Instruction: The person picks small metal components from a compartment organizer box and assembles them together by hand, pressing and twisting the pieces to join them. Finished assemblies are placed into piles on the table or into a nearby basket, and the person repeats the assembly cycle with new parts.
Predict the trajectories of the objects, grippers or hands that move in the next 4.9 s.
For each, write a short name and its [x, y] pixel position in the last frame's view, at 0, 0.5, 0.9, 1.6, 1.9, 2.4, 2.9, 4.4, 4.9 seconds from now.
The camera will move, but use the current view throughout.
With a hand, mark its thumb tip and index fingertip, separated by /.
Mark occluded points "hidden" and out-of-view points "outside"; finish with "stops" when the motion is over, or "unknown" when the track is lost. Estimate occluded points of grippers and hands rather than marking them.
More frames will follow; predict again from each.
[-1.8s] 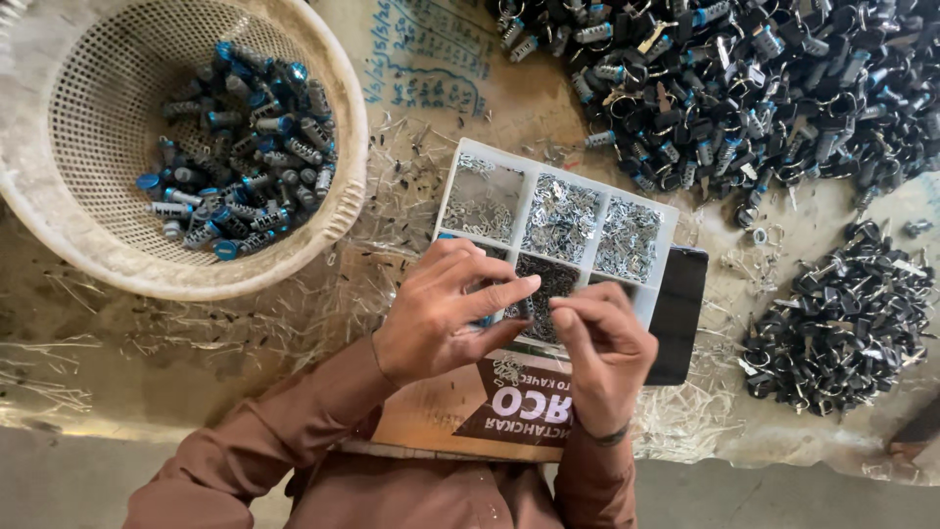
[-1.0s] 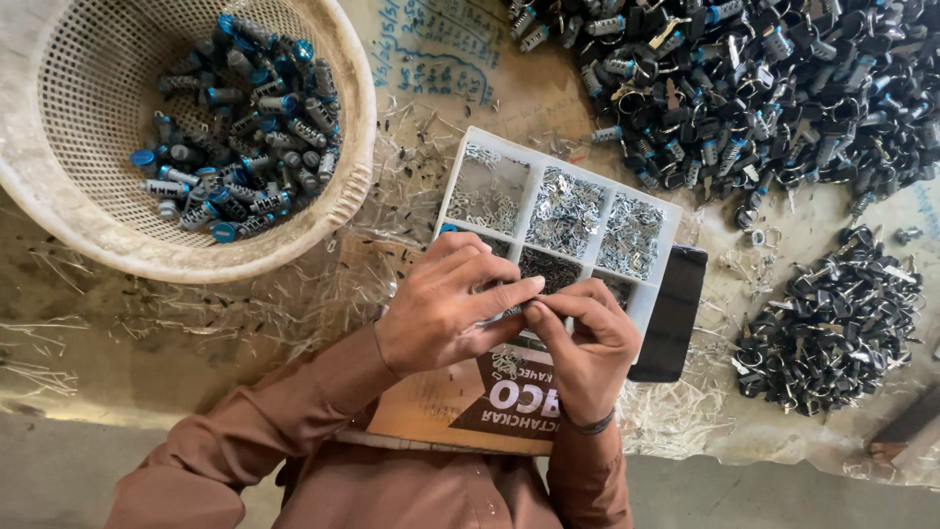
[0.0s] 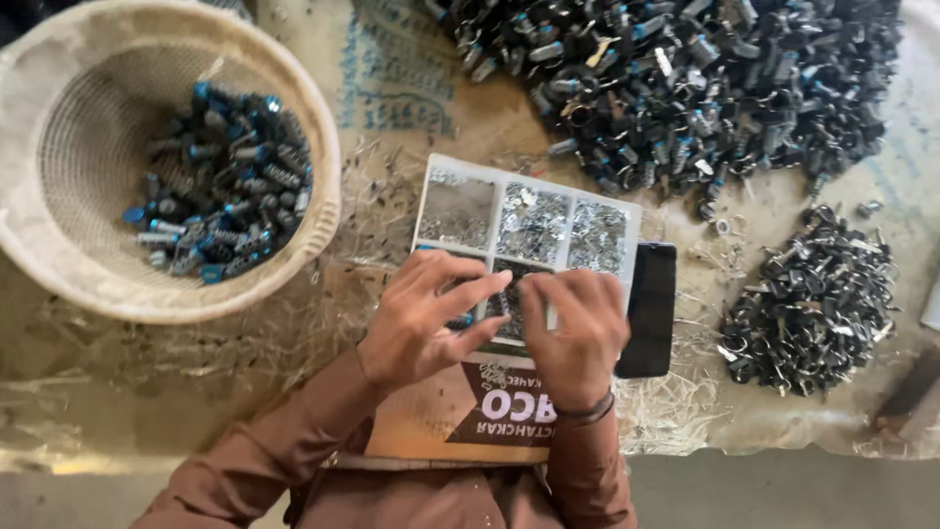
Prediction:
left hand: [500, 322]/[501, 275] [492, 316]/[500, 279] [490, 316]/[502, 281] [490, 317]/[501, 282] [493, 320]/[506, 282] [493, 318]/[501, 277] [491, 319]/[498, 281] [498, 328]/[496, 294] [497, 336]/[496, 304]
right hand: [526, 286]/[531, 279] [514, 300]/[516, 294] [507, 297]/[513, 292] [512, 295]/[520, 295] [512, 299]/[528, 291] [528, 288]/[532, 287] [513, 288]/[517, 291] [779, 256]/[817, 256] [813, 324]/[828, 322]

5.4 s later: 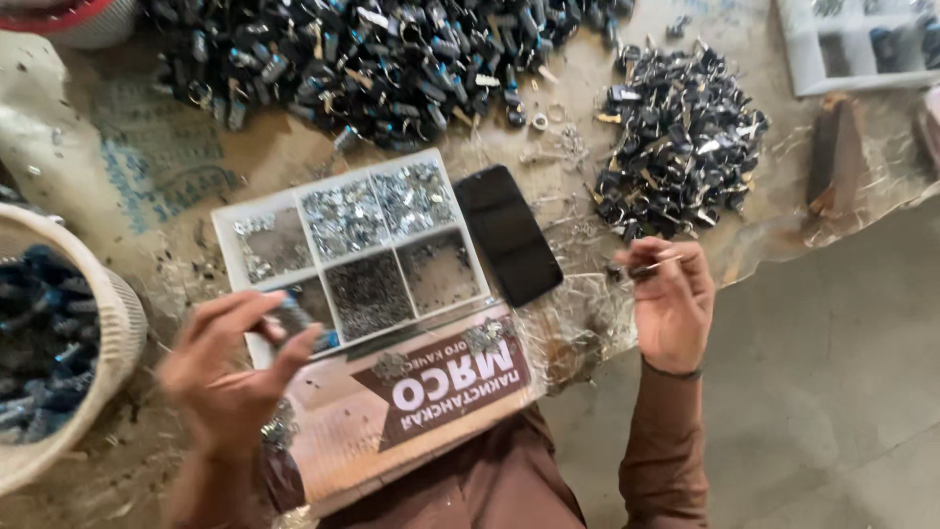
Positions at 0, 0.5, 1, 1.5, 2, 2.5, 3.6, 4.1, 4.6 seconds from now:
grey lock cylinder with blue cap: [294, 316] [437, 422] [517, 443] [401, 442] [457, 432] [456, 444] [441, 455] [214, 493] [307, 479]
black-headed keys on a ring: [640, 269] [621, 274] [614, 279] stops
left hand: [308, 330]/[272, 303] [445, 434]/[414, 408] [517, 456]/[499, 428] [415, 455]/[382, 432] [461, 452]/[448, 415] [454, 466]/[443, 426] [443, 472]/[435, 435] [241, 496]/[187, 489] [317, 489]/[288, 465]
right hand: [661, 265]/[661, 258] [603, 265]/[615, 249] [521, 449]/[523, 416] [465, 439]/[496, 363] [487, 460]/[496, 444] [505, 440]/[492, 414] [467, 461]/[466, 434] [337, 483]/[320, 440] [388, 492]/[376, 482]

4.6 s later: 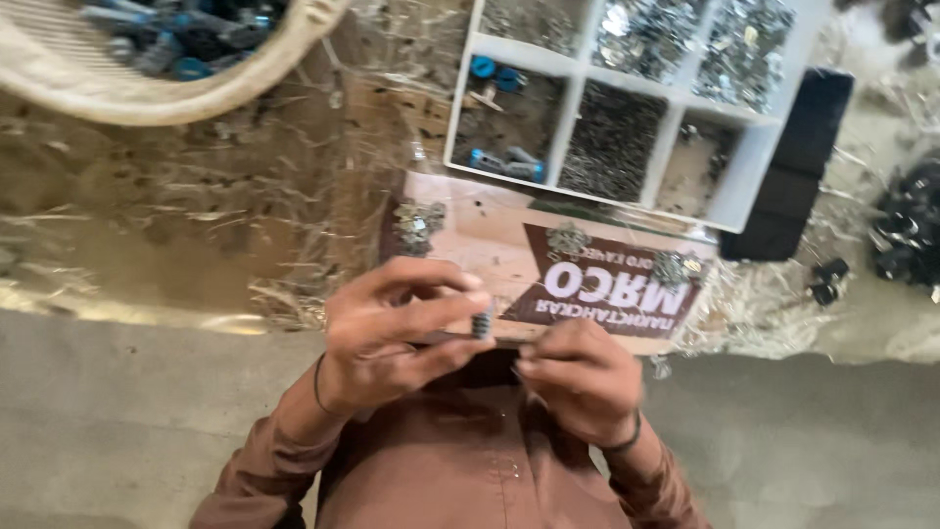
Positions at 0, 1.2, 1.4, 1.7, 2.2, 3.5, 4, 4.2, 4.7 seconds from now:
grey lock cylinder with blue cap: [482, 320] [609, 371] [621, 387] [611, 351] [634, 384] [607, 380] [337, 282] [334, 294] [447, 327]
left hand: [478, 335]/[477, 295] [593, 388]/[627, 358] [603, 399]/[633, 370] [598, 370]/[623, 331] [619, 400]/[649, 364] [592, 387]/[627, 359] [361, 302]/[317, 263] [353, 314]/[309, 272] [451, 346]/[442, 306]
right hand: [518, 369]/[523, 357] [600, 376]/[612, 349] [633, 381]/[639, 358] [607, 352]/[695, 314] [632, 393]/[646, 391] [591, 381]/[607, 361] [453, 324]/[470, 271] [408, 325]/[442, 232] [498, 358]/[503, 354]

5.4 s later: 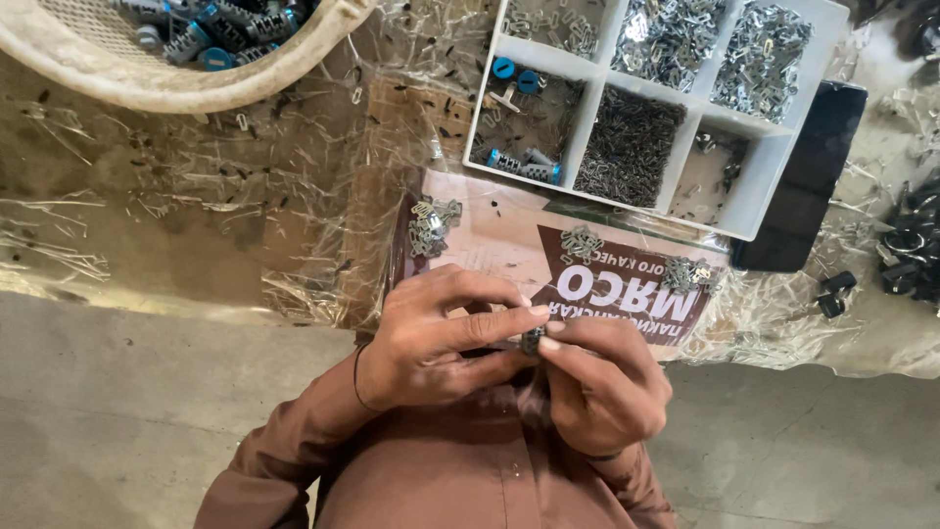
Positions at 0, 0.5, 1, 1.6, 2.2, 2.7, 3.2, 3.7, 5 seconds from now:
grey lock cylinder with blue cap: [532, 336] [422, 292] [469, 321] [578, 363] [582, 359] [560, 322] [585, 343] [589, 342] [647, 339]
black-headed keys on a ring: [834, 294] [834, 294] [834, 294] [834, 294] [834, 294] [834, 294] [834, 294] [834, 294] [666, 352]
left hand: [521, 358]/[536, 316] [433, 316]/[409, 270] [478, 343]/[464, 299] [564, 380]/[585, 340] [564, 372]/[594, 340] [547, 339]/[564, 299] [569, 364]/[594, 320] [575, 363]/[600, 320] [638, 343]/[655, 325]
right hand: [551, 340]/[559, 334] [455, 302]/[477, 247] [518, 389]/[509, 368] [584, 375]/[601, 369] [584, 370]/[599, 337] [541, 347]/[566, 303] [598, 358]/[628, 362] [590, 356]/[599, 348] [686, 358]/[706, 344]

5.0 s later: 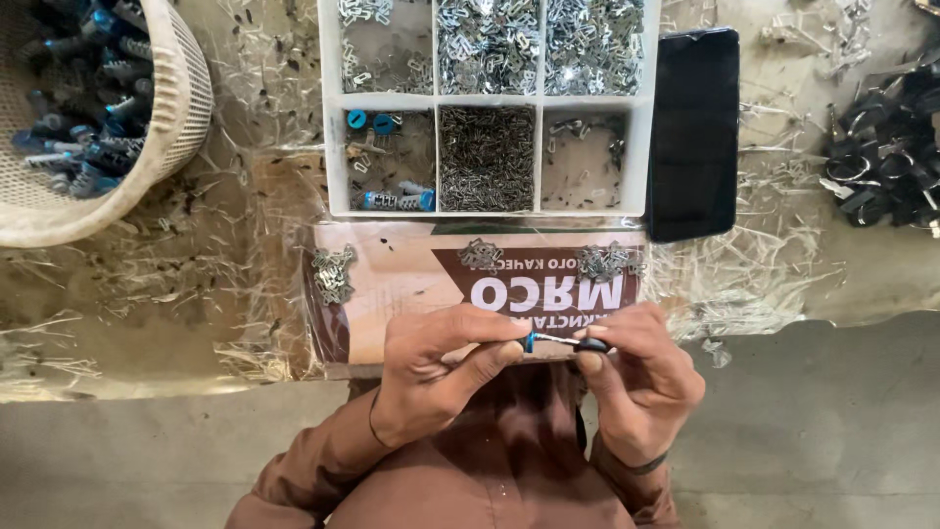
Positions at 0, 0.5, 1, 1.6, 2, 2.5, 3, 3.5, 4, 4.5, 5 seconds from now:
grey lock cylinder with blue cap: [517, 342] [487, 346] [478, 356] [482, 361] [473, 357] [463, 353] hidden hidden hidden hidden hidden
black-headed keys on a ring: [587, 345] [541, 347] [531, 367] [514, 359] [506, 355] [493, 364] hidden hidden hidden hidden hidden
black-headed keys on a ring: hidden hidden hidden hidden hidden hidden hidden [930, 62] [821, 144] [523, 342] [550, 327]
left hand: [511, 348]/[520, 327] [478, 352]/[482, 335] [472, 363]/[474, 344] [484, 362]/[476, 348] [478, 374]/[466, 341] [462, 370]/[454, 344] [351, 339]/[340, 317] [411, 326]/[402, 306] [438, 315]/[423, 290] [472, 340]/[478, 320] [390, 261]/[400, 224]
right hand: [581, 351]/[596, 333] [539, 355]/[549, 335] [532, 360]/[550, 347] [513, 361]/[519, 342] [507, 362]/[516, 334] [511, 350]/[513, 332] [552, 262]/[548, 234] [913, 39]/outside [829, 150]/[831, 158] [531, 326]/[526, 310] [557, 324]/[561, 308]

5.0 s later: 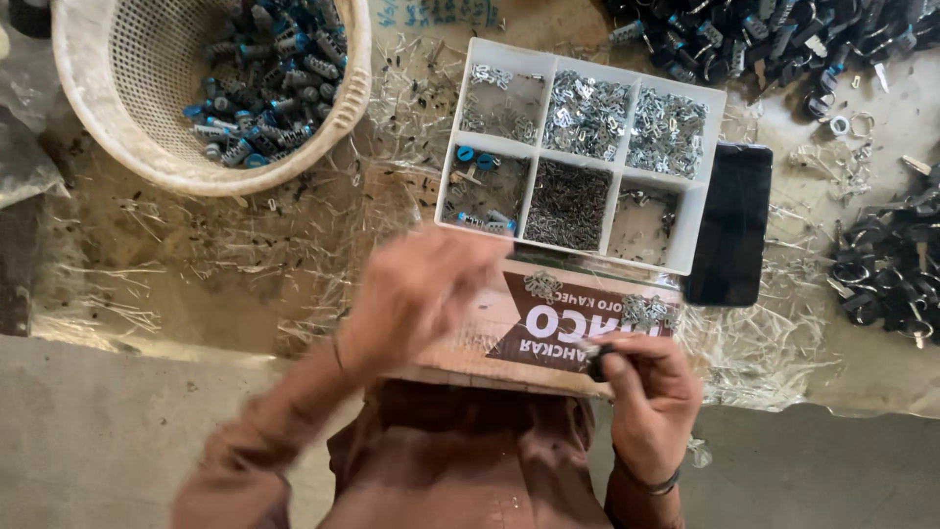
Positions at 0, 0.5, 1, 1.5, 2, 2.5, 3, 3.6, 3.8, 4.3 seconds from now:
black-headed keys on a ring: [599, 363] hidden hidden hidden [596, 311] stops
grey lock cylinder with blue cap: [495, 225] [499, 234] [575, 341] [565, 320] [548, 188] [552, 175] [548, 159] [548, 157] [548, 157] [546, 149]
left hand: [491, 272]/[510, 242] [501, 254]/[499, 225] [553, 359]/[587, 309] [556, 336]/[582, 284] [549, 225]/[543, 156] [554, 206]/[560, 147] [552, 195]/[552, 137] [549, 192]/[552, 131] stops
right hand: [610, 360]/[617, 345] [573, 347]/[575, 335] [580, 351]/[596, 330] [580, 323]/[588, 295] [602, 206]/[613, 187] [576, 176]/[586, 167] [596, 155]/[608, 150] [585, 171]/[587, 179] [580, 173]/[580, 179] [585, 155]/[593, 144]

